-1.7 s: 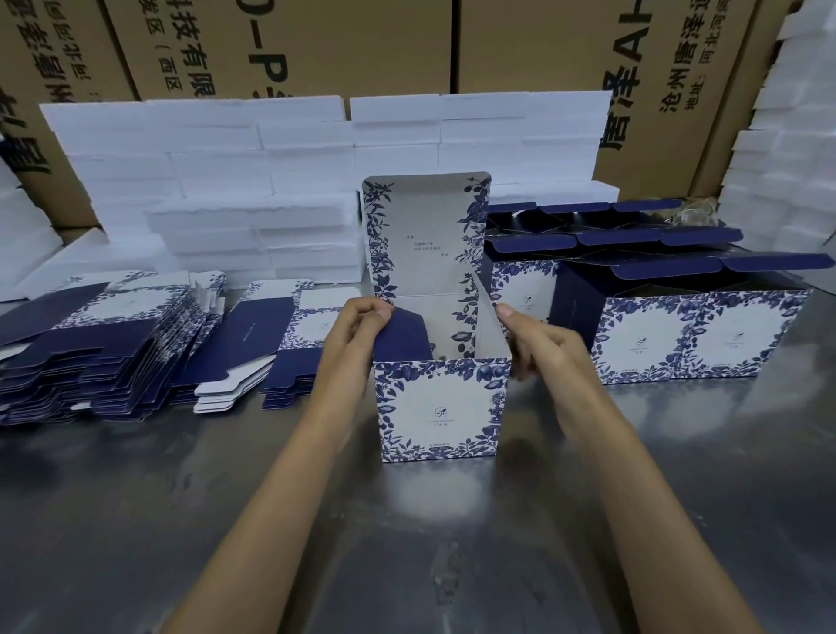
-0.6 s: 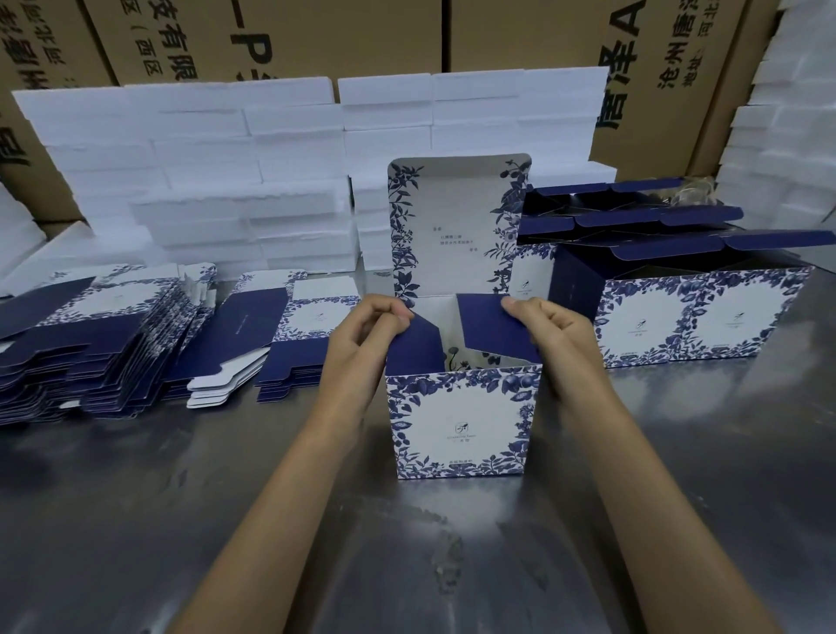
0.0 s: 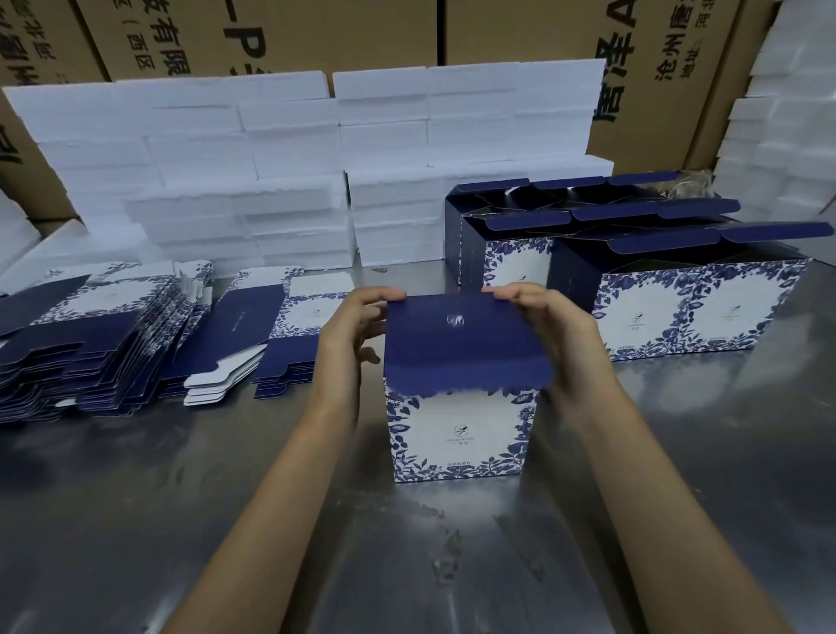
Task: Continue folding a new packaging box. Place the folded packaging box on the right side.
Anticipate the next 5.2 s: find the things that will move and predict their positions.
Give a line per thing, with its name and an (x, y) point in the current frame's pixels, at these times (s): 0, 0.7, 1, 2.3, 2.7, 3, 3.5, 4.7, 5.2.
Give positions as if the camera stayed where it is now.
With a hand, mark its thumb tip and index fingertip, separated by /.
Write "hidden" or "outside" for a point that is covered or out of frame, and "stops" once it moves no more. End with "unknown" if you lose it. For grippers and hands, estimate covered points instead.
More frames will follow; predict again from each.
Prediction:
navy floral packaging box: (462, 395) (459, 395) (460, 394) (453, 388) (450, 379) (453, 374) (521, 334) (544, 310) (551, 307)
left hand: (380, 308)/(408, 296) (425, 289)/(431, 302) (410, 284)/(418, 299) (446, 375)/(445, 362) (417, 368)/(421, 343) (407, 361)/(413, 335) (491, 316)/(507, 293) (506, 292)/(510, 250) (289, 354)/(282, 330)
right hand: (512, 301)/(491, 296) (446, 290)/(446, 306) (458, 284)/(462, 300) (459, 370)/(454, 359) (486, 366)/(476, 336) (506, 357)/(484, 331) (587, 327)/(570, 301) (578, 325)/(573, 270) (344, 376)/(367, 355)

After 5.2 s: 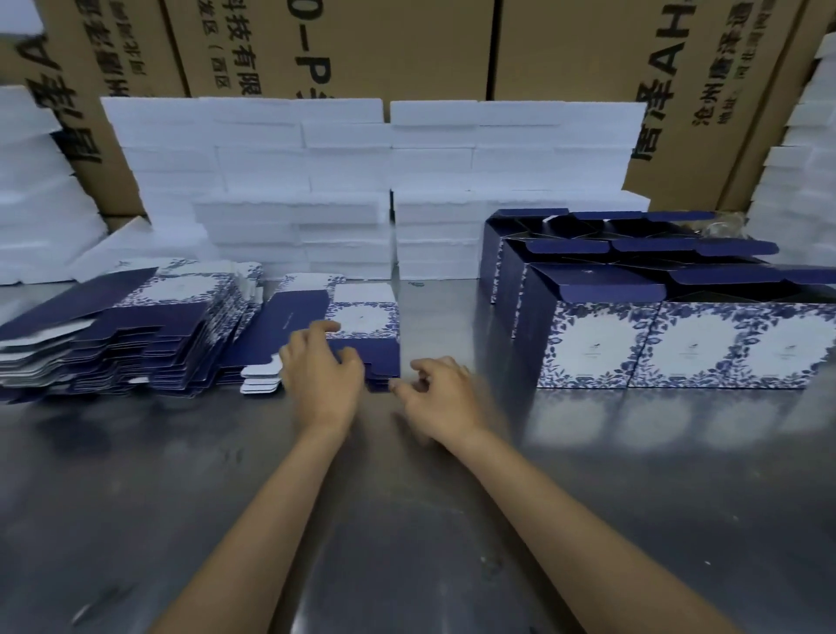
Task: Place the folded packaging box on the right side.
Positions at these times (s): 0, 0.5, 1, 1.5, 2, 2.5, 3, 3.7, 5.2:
navy floral packaging box: (317, 323) (315, 311) (337, 284) (421, 309) (401, 319) (431, 323) (433, 354) (430, 390) (421, 354)
left hand: (342, 354)/(336, 331) (333, 345)/(320, 327) (345, 328)/(335, 294) (327, 316)/(361, 319) (339, 302)/(399, 312) (414, 352)/(354, 297) (378, 350)/(371, 332) (349, 323)/(351, 339) (426, 367)/(407, 314)
right hand: (391, 379)/(411, 362) (368, 336)/(385, 320) (390, 303)/(385, 293) (493, 353)/(490, 319) (472, 366)/(447, 358) (515, 314)/(468, 333) (495, 358)/(484, 353) (497, 347)/(478, 348) (441, 380)/(458, 328)

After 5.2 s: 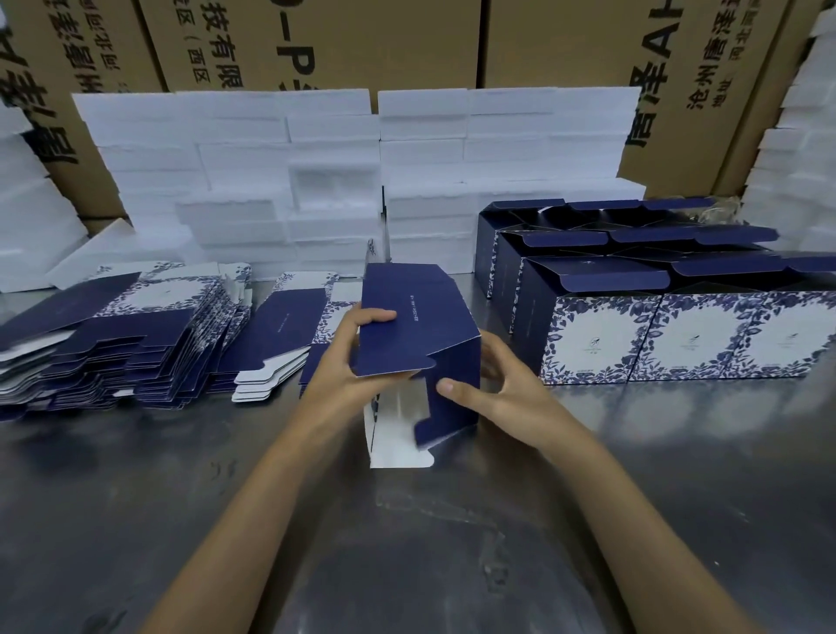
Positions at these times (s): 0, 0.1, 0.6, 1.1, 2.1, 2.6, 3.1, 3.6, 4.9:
navy floral packaging box: (415, 356) (423, 356) (410, 355) (410, 354) (417, 354) (428, 355) (466, 352) (457, 351) (439, 326)
left hand: (421, 372)/(399, 316) (432, 382)/(406, 318) (409, 371)/(404, 324) (403, 372)/(403, 325) (419, 381)/(419, 323) (420, 352)/(423, 328) (466, 338)/(469, 320) (450, 337)/(451, 318) (434, 384)/(424, 390)
right hand: (437, 383)/(453, 327) (443, 371)/(462, 326) (445, 417)/(482, 430) (447, 391)/(494, 410) (441, 354)/(447, 317) (449, 351)/(453, 327) (467, 341)/(470, 320) (469, 339)/(469, 319) (476, 331)/(471, 293)

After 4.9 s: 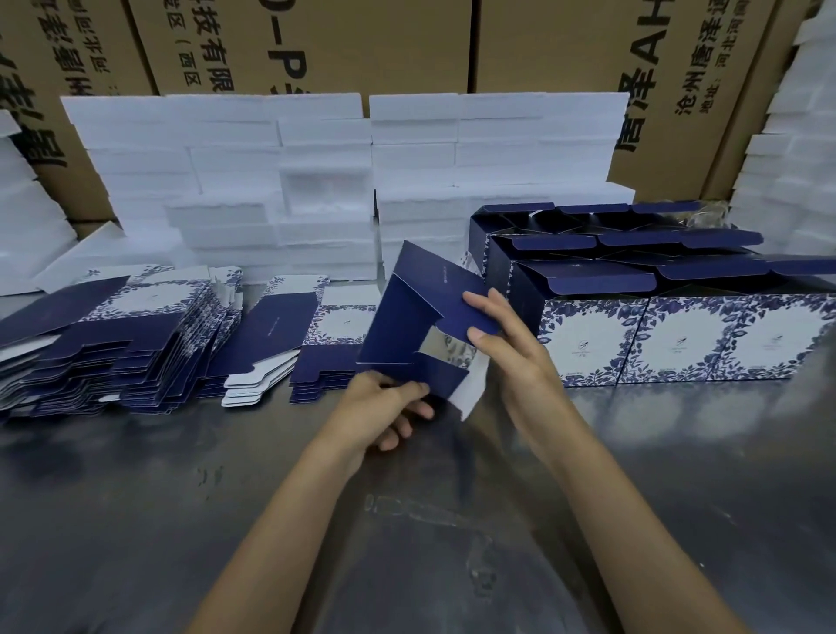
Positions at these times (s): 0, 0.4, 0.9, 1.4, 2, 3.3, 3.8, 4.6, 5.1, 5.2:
navy floral packaging box: (428, 329) (428, 338) (441, 348) (440, 351) (448, 357) (449, 356) (441, 345) (446, 343) stops
left hand: (424, 388)/(415, 394) (349, 334)/(353, 357) (434, 348)/(434, 316) (435, 347)/(441, 322) (447, 343)/(446, 326) (477, 415)/(458, 368) (443, 387)/(431, 349) (438, 390)/(410, 308) stops
right hand: (464, 335)/(459, 296) (453, 345)/(453, 309) (466, 353)/(470, 320) (461, 359)/(460, 325) (453, 352)/(457, 332) (476, 347)/(470, 327) (485, 382)/(471, 330) (455, 355)/(470, 343) (464, 348)/(478, 345) (463, 348)/(478, 343)

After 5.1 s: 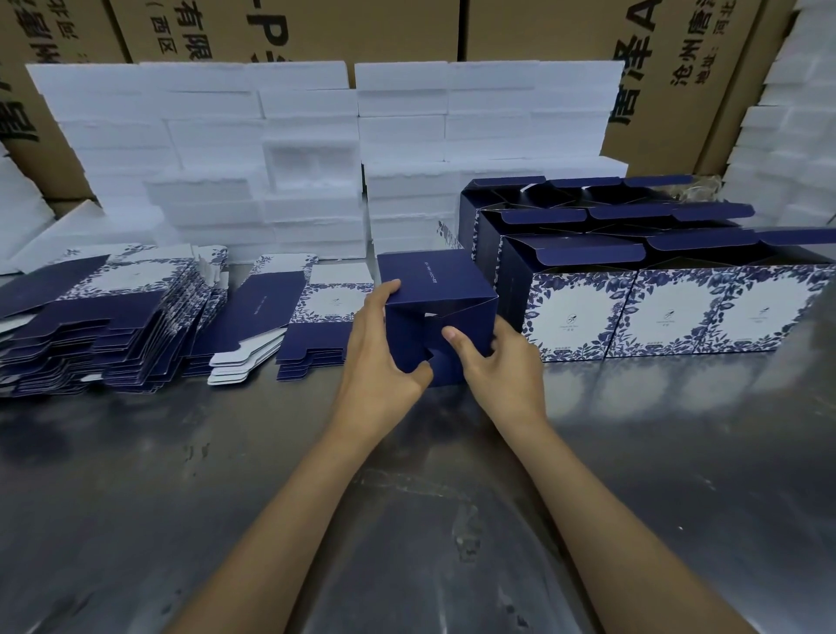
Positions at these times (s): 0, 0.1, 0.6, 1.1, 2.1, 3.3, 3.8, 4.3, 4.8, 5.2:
navy floral packaging box: (438, 319) (437, 318) (439, 318) (430, 320) (434, 333) (446, 383) (442, 385) (422, 388) stops
left hand: (428, 364)/(399, 285) (428, 364)/(399, 284) (427, 363)/(400, 284) (366, 296)/(363, 280) (385, 296)/(377, 281) (386, 317)/(355, 337) (374, 295)/(356, 315) (446, 305)/(397, 288) (443, 331)/(398, 291) (459, 350)/(403, 292)
right hand: (451, 323)/(466, 321) (450, 323)/(467, 318) (453, 321)/(469, 319) (460, 300)/(458, 314) (471, 283)/(479, 307) (468, 349)/(481, 275) (462, 352)/(473, 278) (457, 331)/(467, 298) (467, 321)/(501, 342) (470, 308)/(507, 318)

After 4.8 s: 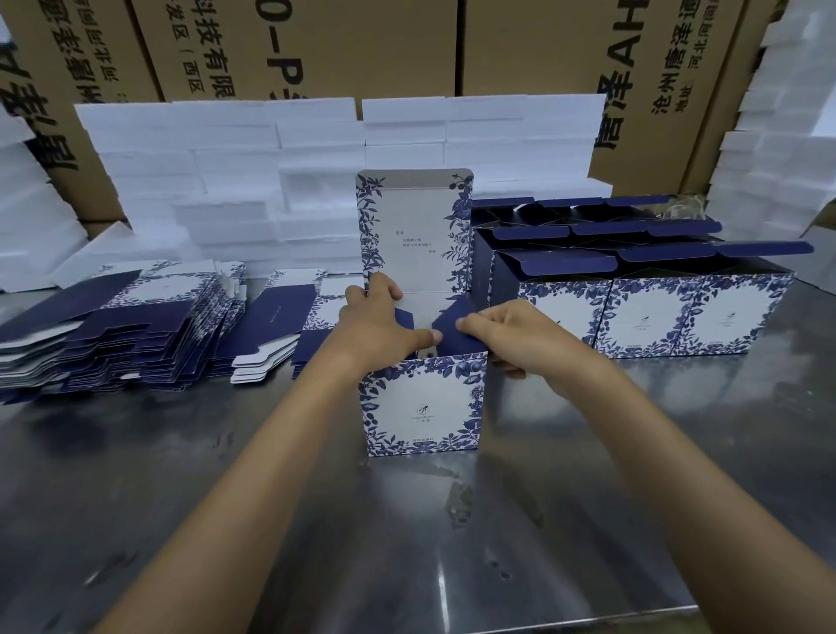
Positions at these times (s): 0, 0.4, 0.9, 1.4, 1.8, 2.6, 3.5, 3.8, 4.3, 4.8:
navy floral packaging box: (422, 380) (424, 380) (427, 381) (436, 384) (443, 402) (441, 403) (446, 408) (452, 406) (451, 381) (456, 372)
left hand: (440, 332)/(400, 298) (453, 348)/(405, 299) (409, 276)/(378, 276) (373, 297)/(388, 281) (364, 298)/(385, 304) (418, 308)/(423, 313) (395, 300)/(399, 301) (406, 301)/(414, 297) (442, 319)/(433, 329) (445, 353)/(440, 335)
right hand: (460, 323)/(489, 340) (464, 312)/(494, 320) (470, 283)/(467, 268) (483, 251)/(466, 262) (482, 281)/(460, 310) (427, 304)/(436, 317) (459, 296)/(465, 315) (441, 308)/(451, 314) (453, 342)/(456, 327) (464, 355)/(459, 335)

